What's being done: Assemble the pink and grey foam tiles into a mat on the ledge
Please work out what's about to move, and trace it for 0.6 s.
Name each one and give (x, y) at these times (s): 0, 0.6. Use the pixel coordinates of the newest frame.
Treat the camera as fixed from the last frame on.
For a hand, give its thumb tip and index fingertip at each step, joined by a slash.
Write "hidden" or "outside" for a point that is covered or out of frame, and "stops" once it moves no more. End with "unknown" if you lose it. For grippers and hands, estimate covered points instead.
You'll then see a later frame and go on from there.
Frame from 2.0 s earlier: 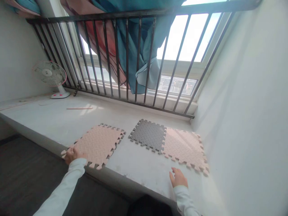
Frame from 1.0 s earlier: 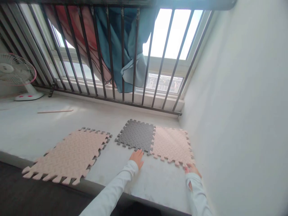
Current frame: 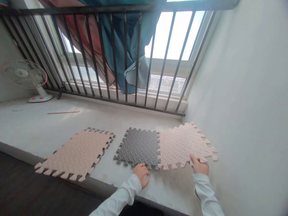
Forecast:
grey foam tile: (139, 148) (142, 158)
pink foam tile: (185, 146) (190, 162)
left hand: (148, 178)/(150, 174) (161, 191)/(160, 172)
right hand: (190, 154)/(194, 157) (195, 175)/(198, 182)

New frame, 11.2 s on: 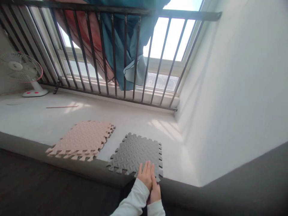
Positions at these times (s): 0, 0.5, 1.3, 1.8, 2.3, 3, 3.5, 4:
grey foam tile: (136, 155) (158, 155) (170, 154) stops
pink foam tile: (84, 138) (84, 138) (84, 138) (84, 138) (84, 138) (83, 137) (84, 134) (126, 142)
left hand: (150, 171)/(153, 162) (136, 178)/(143, 163) (147, 168)/(153, 163) (124, 153)/(127, 145) (98, 153)/(96, 145) (94, 154)/(100, 146) (96, 138)/(100, 133) (140, 159)/(142, 152)
right hand: (152, 175)/(148, 171) (176, 168)/(177, 174) (188, 181)/(189, 176) (177, 177)/(183, 172) (176, 176)/(184, 172) stops

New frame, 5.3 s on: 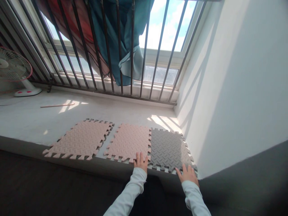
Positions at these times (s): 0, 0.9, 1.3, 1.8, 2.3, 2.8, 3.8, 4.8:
left hand: (146, 165)/(147, 156) (146, 162)/(147, 157) (139, 159)/(137, 146) stops
right hand: (177, 168)/(184, 165) (149, 162)/(149, 157) (147, 156)/(149, 151) (147, 150)/(149, 145) (147, 145)/(150, 139) (149, 141)/(150, 135) (149, 133)/(150, 129) (145, 148)/(149, 140)

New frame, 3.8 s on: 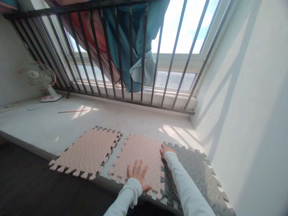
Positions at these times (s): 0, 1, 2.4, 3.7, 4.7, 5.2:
left hand: (149, 186)/(147, 165) (150, 185)/(147, 165) (114, 171)/(111, 156) (123, 176)/(124, 169) (123, 182)/(124, 171) (123, 184)/(125, 173)
right hand: (161, 148)/(162, 143) (157, 169)/(161, 159) unknown

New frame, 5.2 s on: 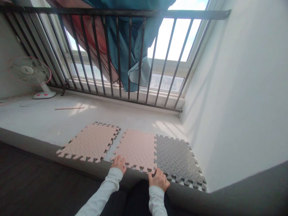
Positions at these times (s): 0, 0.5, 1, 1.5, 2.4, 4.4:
pink foam tile: (90, 142) (90, 142) (90, 142) (90, 142) (90, 142) (144, 147)
left hand: (123, 166)/(124, 159) (122, 167)/(123, 159) (122, 167)/(123, 159) (122, 167)/(122, 159) (119, 163)/(121, 157) (148, 174)/(154, 161)
right hand: (154, 172)/(155, 171) (153, 174)/(155, 173) (153, 174)/(155, 172) (153, 175)/(155, 171) (159, 163)/(162, 158) unknown

